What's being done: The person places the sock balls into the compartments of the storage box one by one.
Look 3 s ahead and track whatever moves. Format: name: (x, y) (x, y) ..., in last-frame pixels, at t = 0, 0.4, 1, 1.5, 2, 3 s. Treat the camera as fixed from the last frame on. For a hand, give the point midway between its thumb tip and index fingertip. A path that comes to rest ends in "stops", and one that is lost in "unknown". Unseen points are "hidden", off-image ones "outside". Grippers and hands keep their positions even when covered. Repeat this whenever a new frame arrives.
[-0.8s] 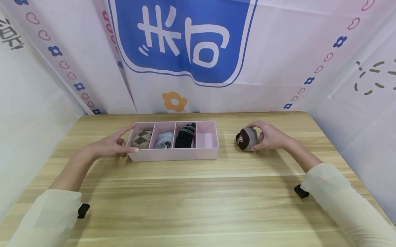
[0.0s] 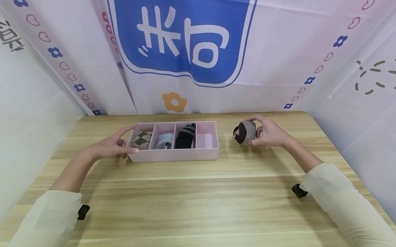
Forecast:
brown and grey sock ball: (244, 132) (234, 129) (220, 127) (212, 127) (208, 129) (206, 138)
right hand: (242, 132) (232, 129) (218, 126) (210, 126) (205, 128) (203, 137)

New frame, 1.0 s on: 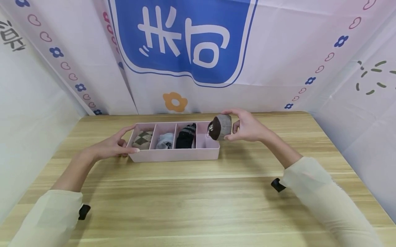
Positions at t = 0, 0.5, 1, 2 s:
brown and grey sock ball: (220, 127) (212, 127) (208, 129) (207, 138)
right hand: (218, 126) (211, 126) (206, 128) (204, 137)

